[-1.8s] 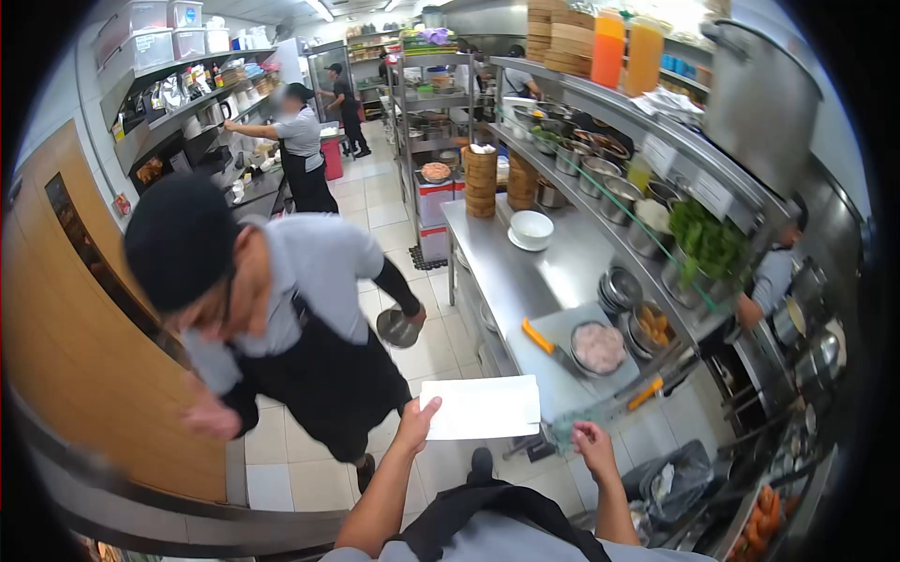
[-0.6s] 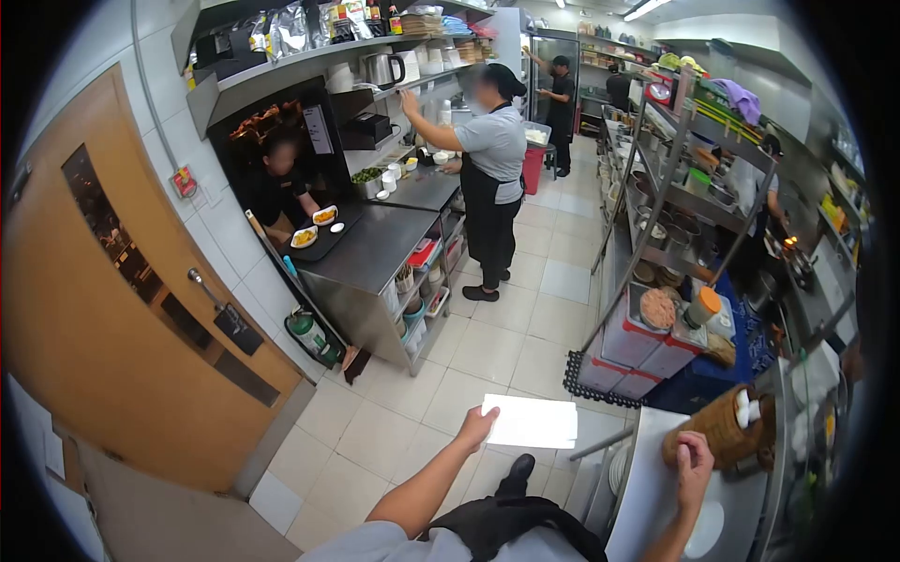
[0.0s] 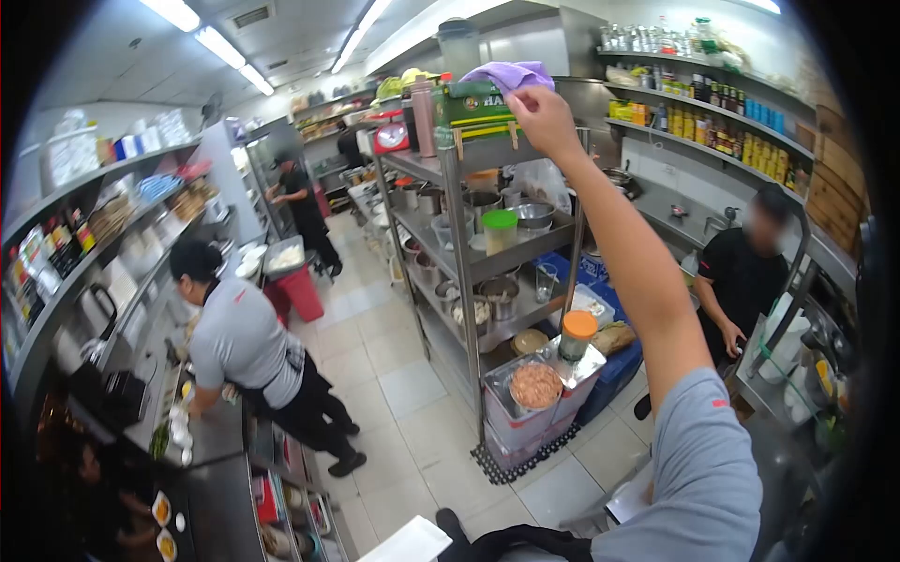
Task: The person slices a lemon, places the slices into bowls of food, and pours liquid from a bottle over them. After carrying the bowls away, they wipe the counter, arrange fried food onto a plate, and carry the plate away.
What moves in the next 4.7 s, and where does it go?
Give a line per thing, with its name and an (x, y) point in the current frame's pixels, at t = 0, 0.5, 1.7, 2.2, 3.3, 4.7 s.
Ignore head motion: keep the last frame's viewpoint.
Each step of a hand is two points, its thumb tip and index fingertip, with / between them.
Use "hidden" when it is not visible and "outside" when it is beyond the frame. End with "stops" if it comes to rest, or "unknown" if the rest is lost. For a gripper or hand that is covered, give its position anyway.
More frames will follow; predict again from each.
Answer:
white rectangular plate: (433, 520) (397, 447) (547, 335) (556, 328) (598, 334) (636, 373)
purple cloth: (509, 77) (503, 73) (608, 341) (641, 341) (562, 437) (618, 448)

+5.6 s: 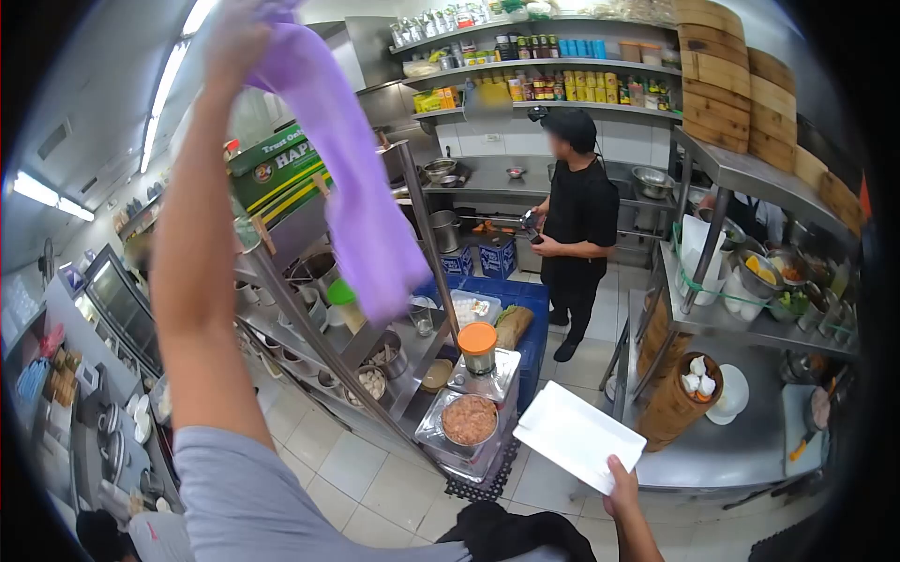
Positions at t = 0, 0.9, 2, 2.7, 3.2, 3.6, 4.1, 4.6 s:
white rectangular plate: (579, 436) (729, 501) (728, 458) stops
steel mixing bowl: hidden (813, 366) (813, 366) (807, 362) (818, 369) (820, 378) (776, 403) (782, 402)
left hand: (282, 24)/outside (642, 480)/(646, 474) (815, 372)/(809, 382) (804, 363)/(797, 369) (813, 369)/(810, 370) (814, 380)/(811, 380) (770, 410)/(764, 413) (775, 402)/(780, 389)
right hand: (612, 455)/(612, 442) (744, 516)/(738, 513) (775, 543)/(771, 544) unknown

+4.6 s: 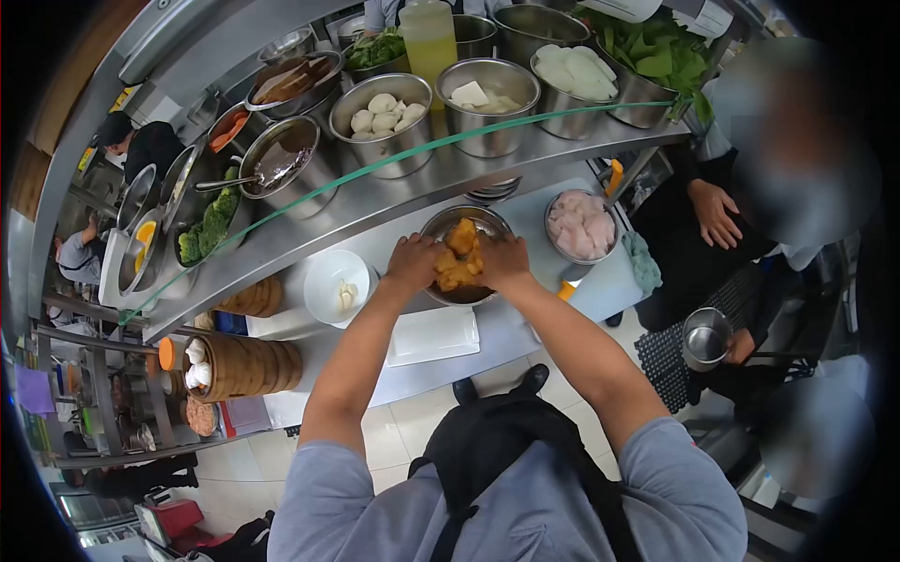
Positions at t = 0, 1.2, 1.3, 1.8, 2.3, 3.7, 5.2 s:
golden fried piece: hidden (429, 319) (444, 323) stops
left hand: (436, 269)/(440, 246) (427, 329)/(421, 322) (440, 332)/(433, 323) (443, 335)/(437, 318) (460, 237)/(452, 225) (384, 352)/(388, 343) (384, 340)/(376, 328)
right hand: (478, 276)/(486, 238) (466, 325)/(469, 314) (465, 327)/(467, 318) (483, 314)/(482, 300) (484, 270)/(473, 245) (424, 346)/(407, 331) (437, 315)/(433, 268)

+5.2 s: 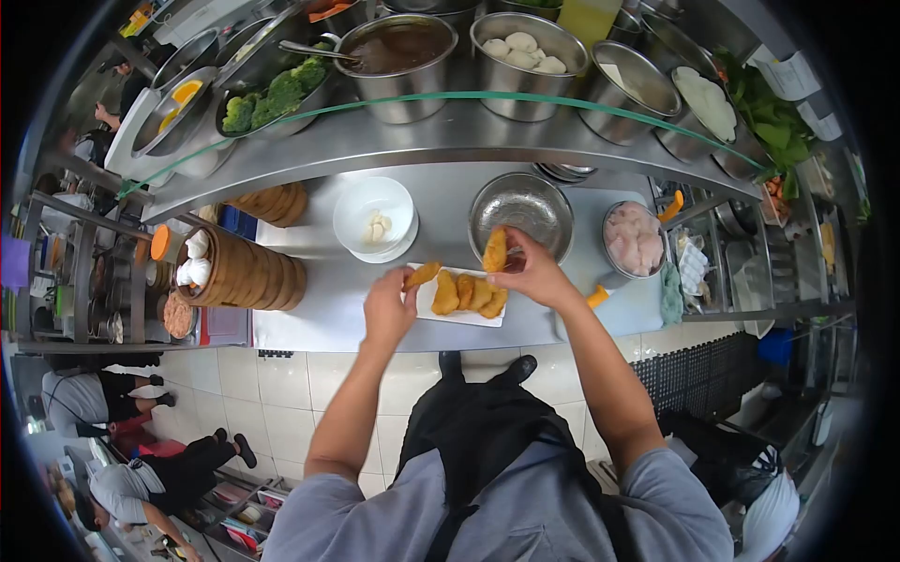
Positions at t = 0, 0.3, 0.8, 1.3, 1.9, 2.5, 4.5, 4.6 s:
white rectangular plate: (458, 295) (458, 295) (458, 295) (458, 295) (456, 294) (398, 347) hidden hidden
golden fried piece: (420, 275) (428, 291) (430, 293) (432, 295) (432, 295) (432, 295) hidden hidden
golden fried piece: (495, 250) (440, 263) (412, 287) (422, 289) (422, 289) (422, 289) hidden hidden
left hand: (416, 286)/(412, 271) (425, 310)/(421, 299) (420, 334)/(423, 318) (385, 294)/(386, 283) (428, 284)/(405, 272) (366, 359)/(342, 348) unknown
right hand: (490, 278)/(496, 228) (436, 277)/(443, 241) (408, 290)/(412, 260) (443, 292)/(447, 273) (496, 296)/(501, 278) (431, 345)/(439, 317) unknown

